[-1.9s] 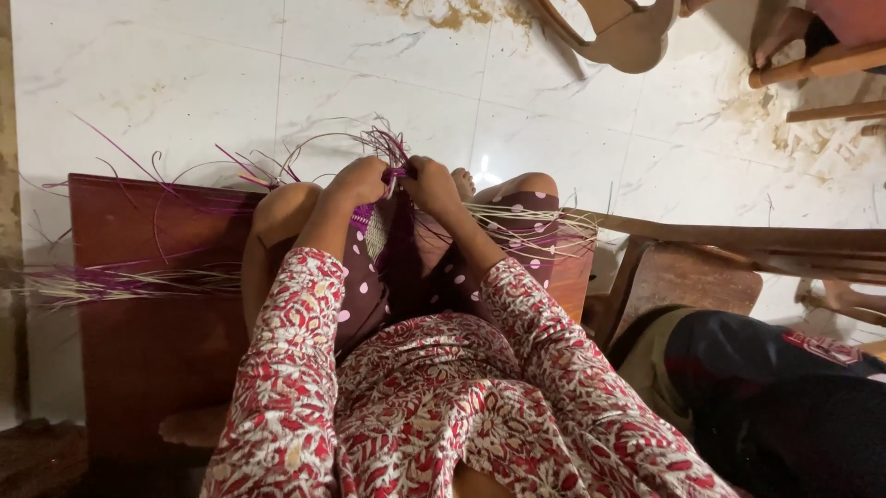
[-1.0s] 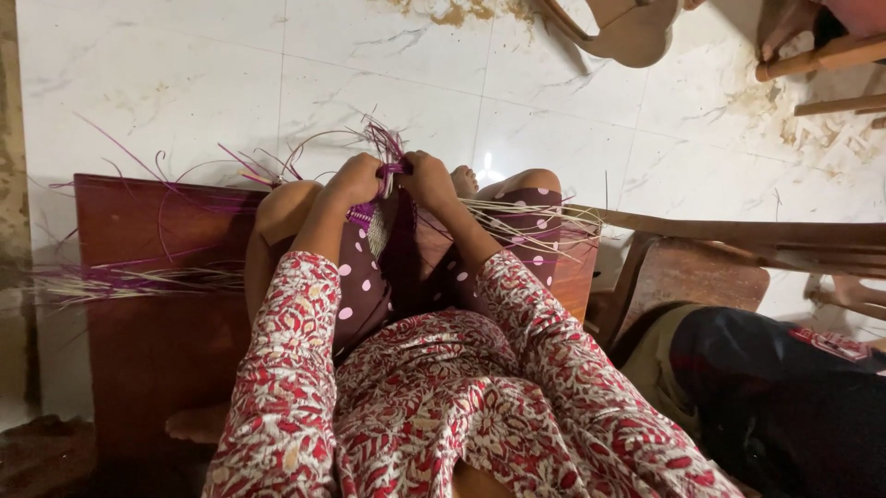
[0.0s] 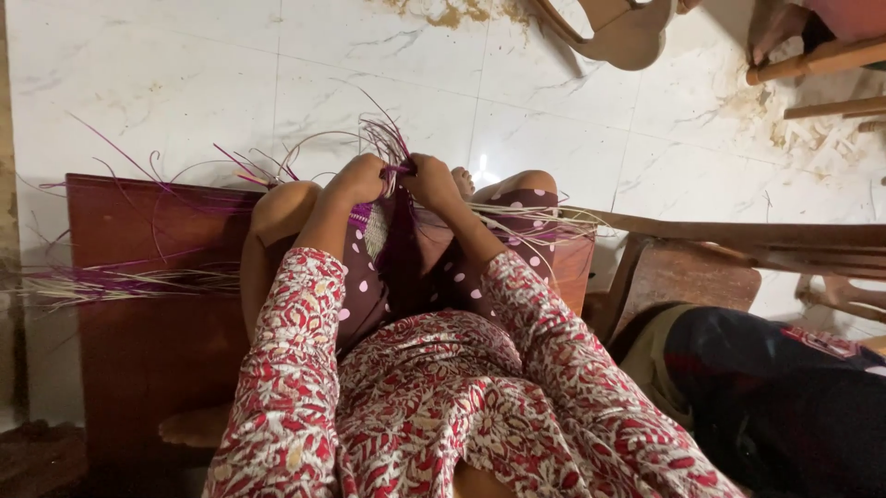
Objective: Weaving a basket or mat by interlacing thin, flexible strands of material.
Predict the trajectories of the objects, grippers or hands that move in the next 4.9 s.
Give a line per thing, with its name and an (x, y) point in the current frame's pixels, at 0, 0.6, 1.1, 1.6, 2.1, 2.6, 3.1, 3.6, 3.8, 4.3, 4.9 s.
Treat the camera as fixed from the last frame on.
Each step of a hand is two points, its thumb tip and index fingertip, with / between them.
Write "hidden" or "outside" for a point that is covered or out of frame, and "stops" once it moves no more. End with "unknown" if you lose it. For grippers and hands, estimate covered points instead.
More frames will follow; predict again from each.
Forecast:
left hand: (387, 188)/(383, 190) (383, 187)/(384, 191) (388, 190)/(385, 193) (388, 188)/(383, 188) (389, 186)/(386, 186) (387, 181)/(385, 184) (392, 191)/(389, 190) (400, 181)/(389, 185) (392, 181)/(392, 187) (393, 184)/(392, 178) (413, 161)/(400, 158)
right hand: (401, 180)/(405, 175) (402, 193)/(408, 191) (405, 174)/(409, 172) (401, 181)/(407, 175) (406, 179)/(410, 174) (401, 187)/(404, 184) (411, 175)/(417, 176) (402, 173)/(406, 170) (402, 188)/(407, 187) (403, 173)/(411, 174) (417, 210)/(421, 194)

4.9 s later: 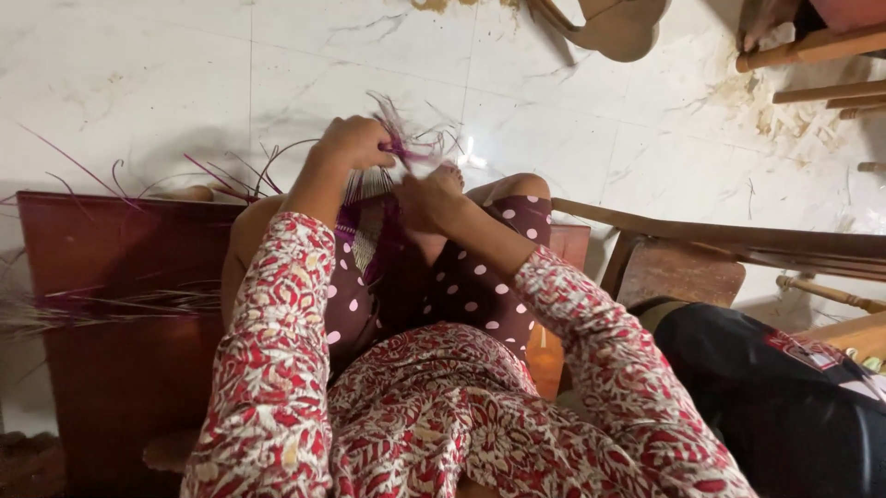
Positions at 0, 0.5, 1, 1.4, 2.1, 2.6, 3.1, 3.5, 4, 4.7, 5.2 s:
left hand: (398, 164)/(384, 159) (369, 119)/(368, 125) (324, 35)/(310, 40) outside outside (413, 266)/(413, 235) (432, 278)/(426, 257) (438, 291)/(419, 286) (432, 277)/(417, 272) (425, 268)/(414, 270) (341, 189)/(341, 170)
right hand: (403, 216)/(407, 198) (417, 254)/(416, 246) (443, 282)/(452, 283) (475, 269)/(477, 262) (495, 321)/(492, 323) (432, 271)/(426, 261) (481, 306)/(471, 303) (498, 299)/(497, 300) (409, 248)/(402, 230) (414, 247)/(414, 238) (406, 173)/(404, 175)

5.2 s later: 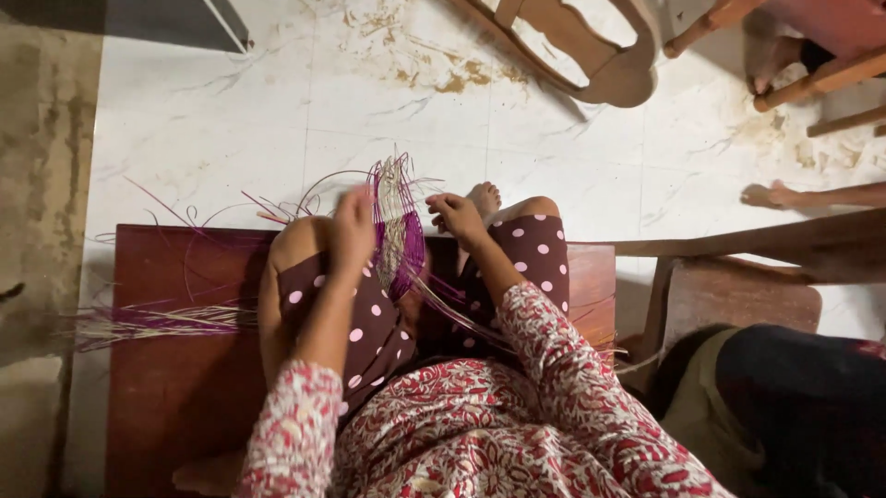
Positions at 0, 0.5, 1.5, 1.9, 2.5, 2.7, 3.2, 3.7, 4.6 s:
left hand: (368, 202)/(369, 188) (382, 224)/(374, 226) (392, 218)/(386, 217) (394, 215)/(385, 217) (341, 95)/(347, 113) (334, 165)/(336, 150) (365, 211)/(358, 212) (351, 144)/(348, 150) (396, 184)/(394, 186)
right hand: (430, 200)/(429, 205) (420, 223)/(416, 219) (418, 221)/(413, 214) (415, 220)/(412, 215) (419, 219)/(412, 217) stops

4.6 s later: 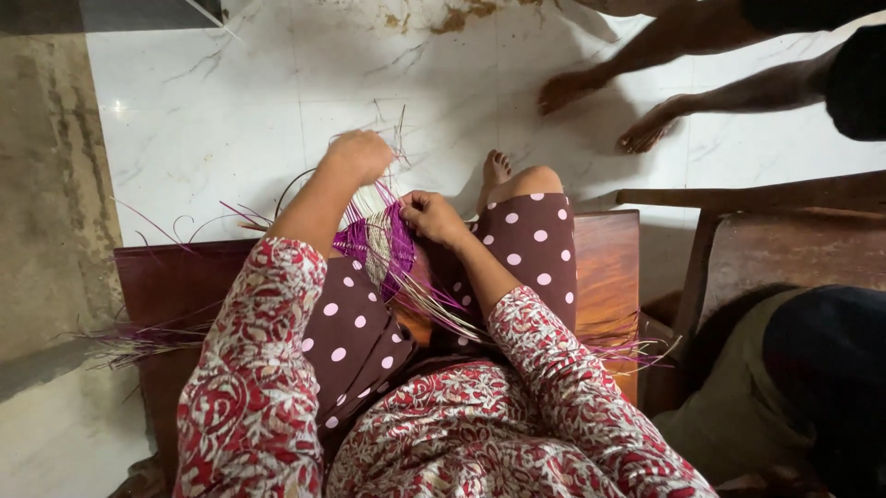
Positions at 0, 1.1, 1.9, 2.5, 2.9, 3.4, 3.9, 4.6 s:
left hand: (378, 167)/(377, 169) (387, 196)/(386, 199) (404, 179)/(396, 190) (396, 190)/(389, 190) (385, 210)/(391, 205) (391, 205)/(393, 198) (406, 190)/(392, 198) (393, 202)/(395, 188)
right hand: (402, 211)/(400, 210) (402, 199)/(400, 209) (514, 98)/(513, 97) (406, 186)/(405, 189) (407, 188)/(404, 197) (408, 196)/(403, 203) (514, 84)/(508, 94) (427, 167)/(422, 176)

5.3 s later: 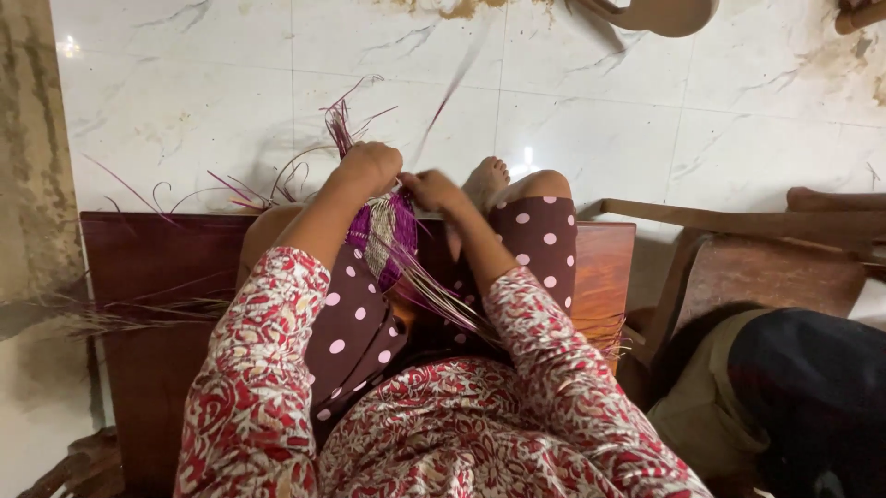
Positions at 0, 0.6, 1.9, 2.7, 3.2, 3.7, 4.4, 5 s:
left hand: (393, 180)/(384, 179) (404, 182)/(406, 182) (235, 225)/(243, 232) (236, 211)/(243, 204) (345, 200)/(347, 186) (335, 192)/(342, 181) (359, 213)/(361, 202) (363, 205)/(368, 200)
right hand: (398, 176)/(402, 196) (517, 103)/(510, 101) (402, 186)/(398, 179) (403, 192)/(399, 178) (409, 206)/(400, 185) (414, 206)/(405, 184) (420, 200)/(409, 184) (417, 185)/(416, 178)

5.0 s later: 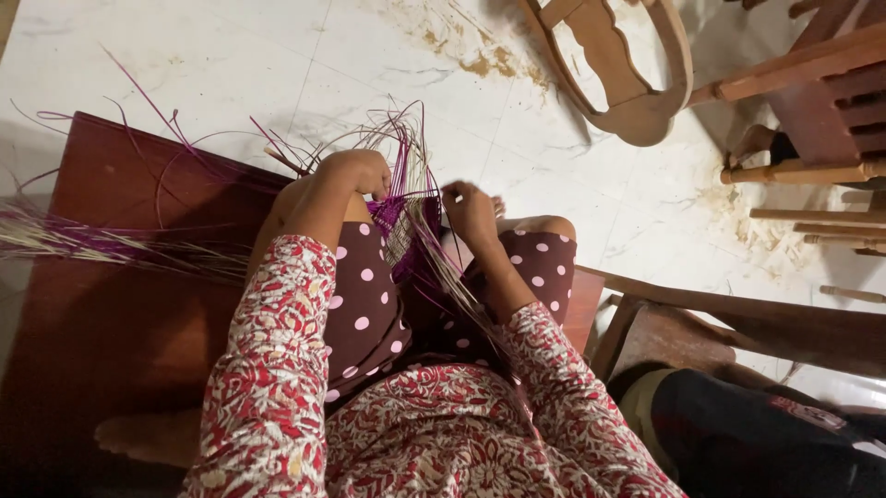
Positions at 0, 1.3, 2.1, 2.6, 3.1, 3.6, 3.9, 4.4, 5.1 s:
right hand: (443, 194)/(442, 188) (385, 194)/(387, 197) (380, 214)/(379, 226) (390, 173)/(397, 180) (380, 210)/(384, 218) (385, 203)/(386, 211) (390, 169)/(397, 176) (404, 195)/(413, 190) (378, 210)/(391, 216)

